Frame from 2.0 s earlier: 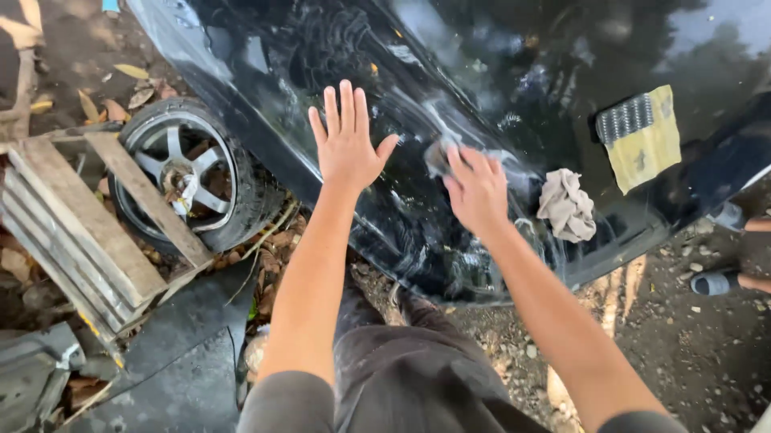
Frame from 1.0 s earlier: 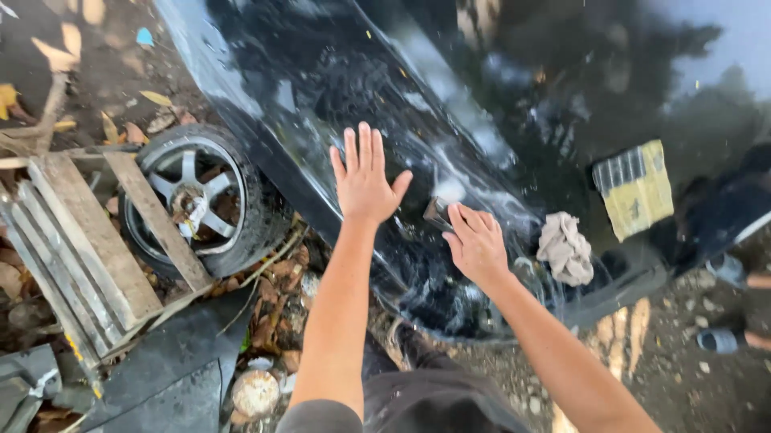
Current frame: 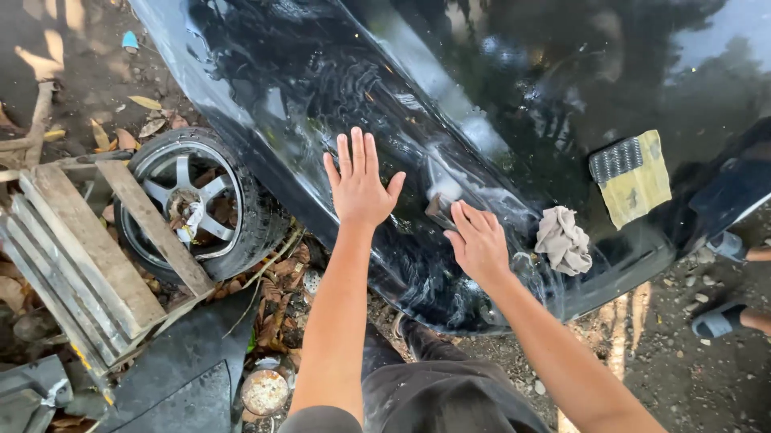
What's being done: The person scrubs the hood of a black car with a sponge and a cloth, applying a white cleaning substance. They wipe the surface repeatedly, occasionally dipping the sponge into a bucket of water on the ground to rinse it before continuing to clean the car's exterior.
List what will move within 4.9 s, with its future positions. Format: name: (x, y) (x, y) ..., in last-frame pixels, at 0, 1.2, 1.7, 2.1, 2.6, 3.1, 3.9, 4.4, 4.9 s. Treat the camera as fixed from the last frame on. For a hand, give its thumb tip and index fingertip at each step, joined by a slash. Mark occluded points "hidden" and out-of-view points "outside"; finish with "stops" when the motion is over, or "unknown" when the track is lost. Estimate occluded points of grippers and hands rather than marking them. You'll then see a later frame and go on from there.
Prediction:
dark rectangular sanding block: (447, 213) (446, 197) (437, 174) (436, 189) (438, 225) (431, 179) (557, 277) (566, 308) (509, 278)
left hand: (400, 175)/(365, 135) (400, 176)/(365, 138) (397, 177)/(361, 140) (399, 178)/(362, 140) (399, 172)/(364, 136) (394, 174)/(364, 141) (456, 195)/(420, 150) (507, 263)/(489, 211) (435, 189)/(408, 142)
right hand: (447, 230)/(453, 201) (441, 215)/(451, 191) (437, 198)/(444, 169) (440, 209)/(447, 180) (443, 246)/(447, 216) (432, 201)/(438, 170) (551, 287)/(567, 261) (560, 310)/(579, 288) (500, 289)/(528, 267)

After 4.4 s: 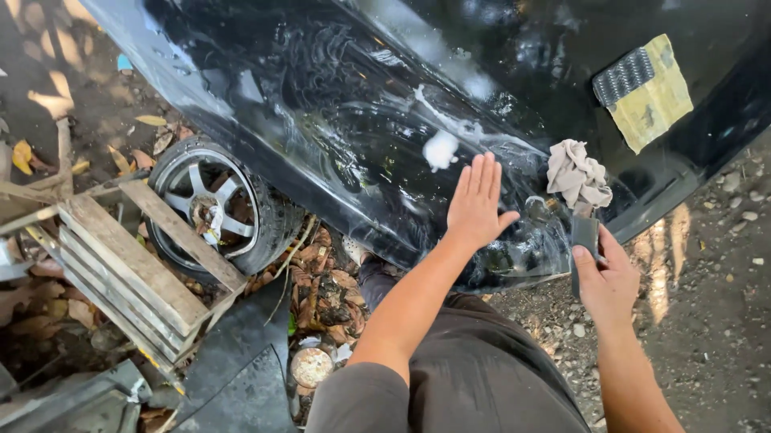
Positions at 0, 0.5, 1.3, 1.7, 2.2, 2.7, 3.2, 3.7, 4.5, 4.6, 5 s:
dark rectangular sanding block: (584, 247) (519, 225) (377, 133) (369, 146) (371, 160) (368, 145) (382, 179) (357, 142) (379, 138) (377, 140) (378, 149)
left hand: (516, 212)/(490, 161) (429, 149)/(394, 106) (341, 152)/(301, 116) (336, 150)/(306, 116) (330, 151)/(307, 119) (329, 152)/(308, 120) (328, 146)/(305, 114) (328, 149)/(306, 117) (336, 151)/(316, 118) (334, 148)/(313, 116) (329, 147)/(307, 115)
right hand: (578, 249)/(596, 224) (511, 238)/(538, 211) (385, 152)/(382, 121) (379, 168)/(375, 138) (383, 182)/(376, 151) (381, 167)/(374, 135) (393, 188)/(381, 161) (371, 169)/(362, 139) (390, 159)/(383, 129) (390, 164)/(386, 134) (389, 173)/(388, 142)

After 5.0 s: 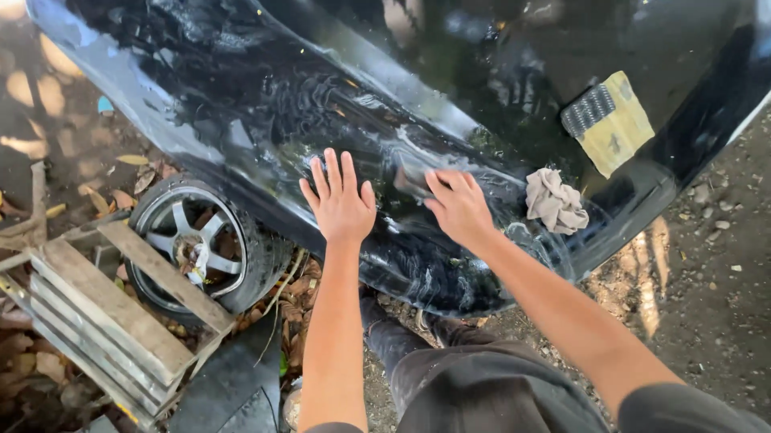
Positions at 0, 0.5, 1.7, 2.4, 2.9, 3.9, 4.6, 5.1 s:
dark rectangular sanding block: (417, 183) (423, 205) (413, 218) (427, 213) (405, 181) (420, 209) (417, 204) (410, 200)
right hand: (428, 205)/(428, 176) (434, 225)/(429, 198) (431, 236)/(423, 209) (440, 234)/(435, 206) (422, 206)/(419, 179) (433, 228)/(428, 199) (431, 219)/(429, 191) (424, 223)/(420, 196)

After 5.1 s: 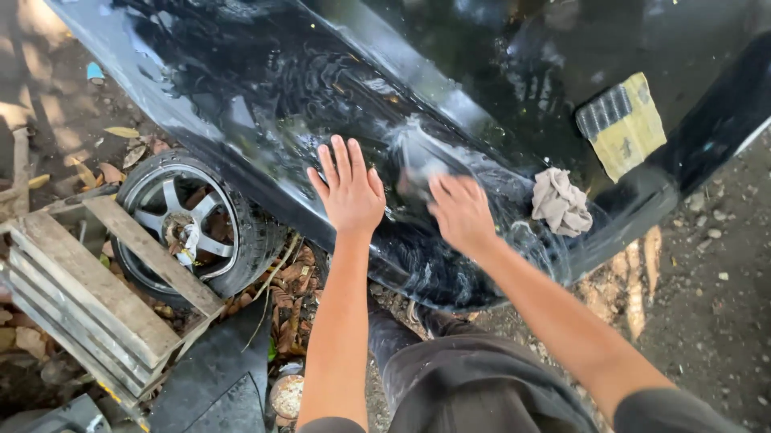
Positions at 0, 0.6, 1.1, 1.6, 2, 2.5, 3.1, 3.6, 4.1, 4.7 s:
dark rectangular sanding block: (419, 188) (420, 192) (418, 191) (410, 152) (409, 166) (501, 243) (503, 243) (498, 240) (502, 243) (495, 244)
left hand: (371, 170)/(349, 139) (369, 171)/(348, 141) (370, 171)/(353, 140) (371, 173)/(354, 143) (371, 172)/(355, 143) (416, 188)/(387, 141) (492, 240)/(468, 185) (460, 232)/(446, 177) (465, 216)/(438, 165) (404, 156)/(370, 105)
right hand: (432, 212)/(430, 183) (434, 205)/(434, 178) (429, 212)/(431, 184) (427, 177)/(425, 149) (422, 193)/(420, 165) (495, 259)/(512, 236) (494, 256)/(519, 240) (492, 255)/(516, 239) (494, 258)/(519, 241) (485, 254)/(509, 241)

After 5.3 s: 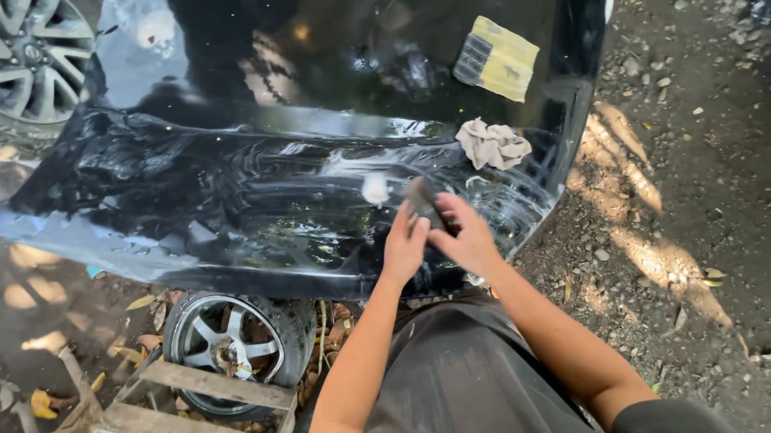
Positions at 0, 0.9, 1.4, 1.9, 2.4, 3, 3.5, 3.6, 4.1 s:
dark rectangular sanding block: (429, 207) (374, 235) (363, 232) (363, 215) (396, 350) (422, 375) (407, 279) (395, 275) hidden
crumpled light gray cloth: (493, 144) (522, 27) (503, 35) (544, 65) (501, 306) (437, 367) (413, 274) (405, 267) hidden
black pad with yellow sandpaper: (496, 59) (548, 28) (538, 45) (558, 67) (486, 341) (400, 408) (377, 305) (364, 309) (364, 309)
left hand: (425, 222)/(412, 201) (375, 221)/(363, 217) (365, 214)/(352, 211) (364, 200)/(353, 197) (385, 346)/(380, 326) (413, 374)/(414, 365) (417, 280)/(399, 285) (417, 273)/(395, 283) (407, 284)/(398, 284)
right hand: (433, 236)/(440, 198) (494, 59)/(516, 24) (483, 75)/(496, 40) (512, 97)/(518, 60) (474, 305)/(466, 268) (438, 351)/(436, 331) (415, 264)/(417, 244) (407, 255)/(409, 240) (403, 260)/(392, 254)

